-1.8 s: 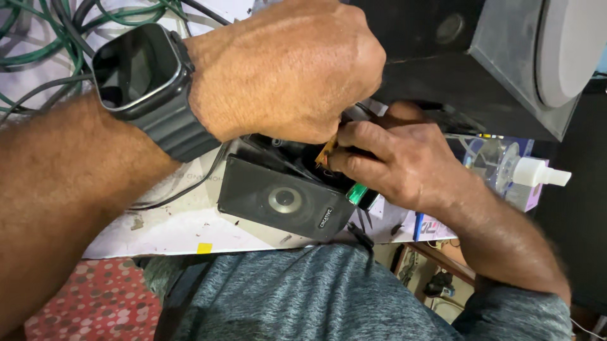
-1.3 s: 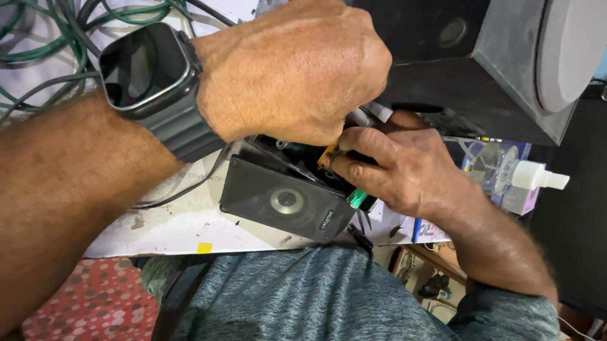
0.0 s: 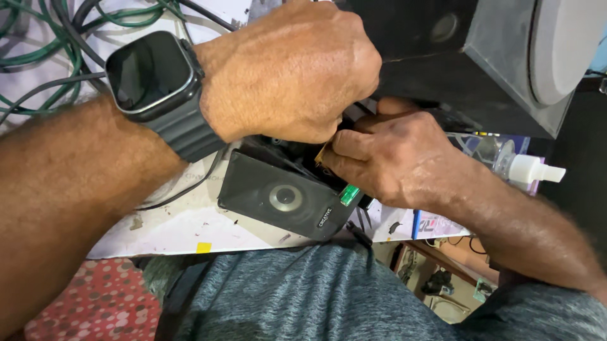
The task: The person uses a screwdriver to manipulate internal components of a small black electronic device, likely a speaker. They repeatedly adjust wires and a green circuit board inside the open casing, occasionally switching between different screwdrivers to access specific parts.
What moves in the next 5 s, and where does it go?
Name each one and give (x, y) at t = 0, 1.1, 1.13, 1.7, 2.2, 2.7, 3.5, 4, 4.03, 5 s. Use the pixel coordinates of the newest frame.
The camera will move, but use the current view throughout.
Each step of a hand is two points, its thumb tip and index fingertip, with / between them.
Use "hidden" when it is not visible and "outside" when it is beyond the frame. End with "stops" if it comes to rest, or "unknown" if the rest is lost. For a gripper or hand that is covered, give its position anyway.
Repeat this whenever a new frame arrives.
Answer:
green-handled screwdriver: (350, 194) (348, 197) (349, 197) (344, 193) (342, 197) (331, 193) (349, 183) (391, 184) (398, 187) (312, 192)
left hand: (325, 99)/(334, 90) (317, 100)/(320, 98) (316, 99)/(320, 98) (312, 107)/(310, 103) (314, 102)/(312, 99) (317, 108)/(314, 100) (306, 105)/(316, 102) (307, 110)/(315, 106) (308, 112)/(316, 107) (312, 109)/(323, 110)
right hand: (348, 170)/(324, 156) (341, 173)/(321, 156) (342, 173)/(322, 156) (346, 177)/(322, 157) (338, 176)/(317, 160) (336, 169)/(319, 156) (350, 175)/(338, 157) (366, 184)/(373, 161) (369, 190)/(375, 164) (339, 183)/(321, 170)

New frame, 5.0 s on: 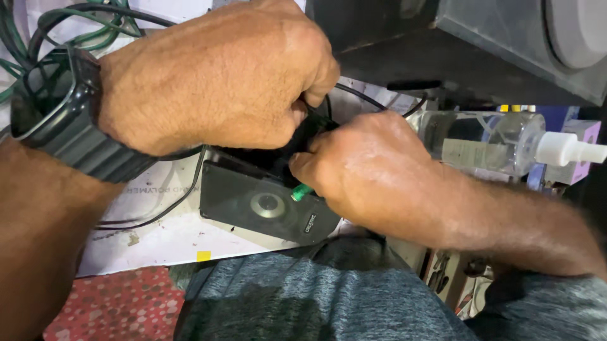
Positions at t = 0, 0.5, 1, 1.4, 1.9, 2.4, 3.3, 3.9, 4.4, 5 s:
small black speaker with open casing: (277, 187) (276, 185) (283, 188) (286, 182) (282, 184) (280, 185) (278, 175) (291, 188) (286, 190) (286, 190)
green-handled screwdriver: (302, 191) (303, 189) (413, 207) (360, 247) (443, 217) (366, 200) (432, 226) (463, 238) (410, 245) (388, 245)
dark metal tweezers: (370, 211) (370, 211) (370, 211) (370, 211) (370, 211) (370, 211) (370, 211) (488, 244) (376, 218) (362, 219)
left hand: (286, 105)/(299, 104) (282, 101)/(299, 101) (280, 108)/(285, 94) (284, 114)/(291, 95) (283, 123)/(288, 100) (280, 123)/(287, 103) (258, 126)/(257, 104) (282, 129)/(280, 111) (282, 128)/(280, 113) (283, 127)/(289, 112)
right hand: (330, 181)/(310, 167) (323, 173)/(307, 160) (348, 209)/(369, 164) (329, 240)/(343, 193) (385, 199)/(382, 180) (350, 215)/(368, 187) (423, 236)/(420, 207) (423, 232)/(424, 210) (369, 227)/(373, 210) (352, 228)/(353, 203)

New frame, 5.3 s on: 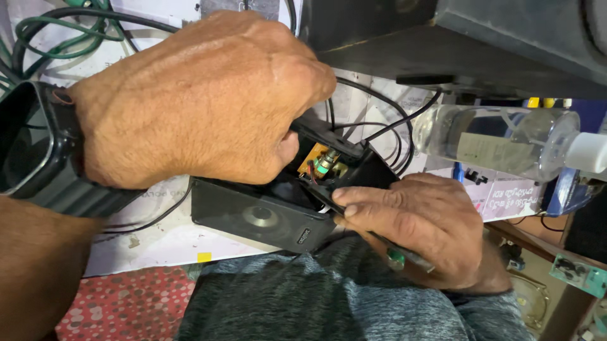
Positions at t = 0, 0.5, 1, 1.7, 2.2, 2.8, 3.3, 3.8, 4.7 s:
small black speaker with open casing: (285, 192) (280, 194) (279, 195) (280, 194) (281, 195) (282, 197) (306, 241) (269, 177) (244, 143)
green-handled screwdriver: (396, 257) (389, 242) (385, 215) (397, 242) (391, 241) (390, 251) (386, 282) (368, 236) (356, 172)
dark metal tweezers: (368, 225) (364, 212) (364, 192) (370, 217) (369, 219) (367, 226) (376, 268) (357, 212) (322, 141)
left hand: (278, 125)/(286, 105) (278, 128)/(288, 103) (277, 125)/(291, 101) (277, 125)/(290, 102) (277, 127)/(293, 101) (278, 130)/(294, 105) (310, 183)/(307, 165) (265, 106)/(265, 79) (273, 25)/(232, 36)
right hand: (349, 232)/(354, 207) (335, 216)/(347, 193) (329, 198)/(345, 181) (359, 223)/(354, 202) (356, 220)/(355, 208) (360, 228)/(353, 212) (377, 262)/(360, 252) (351, 219)/(344, 200) (302, 160)/(314, 129)

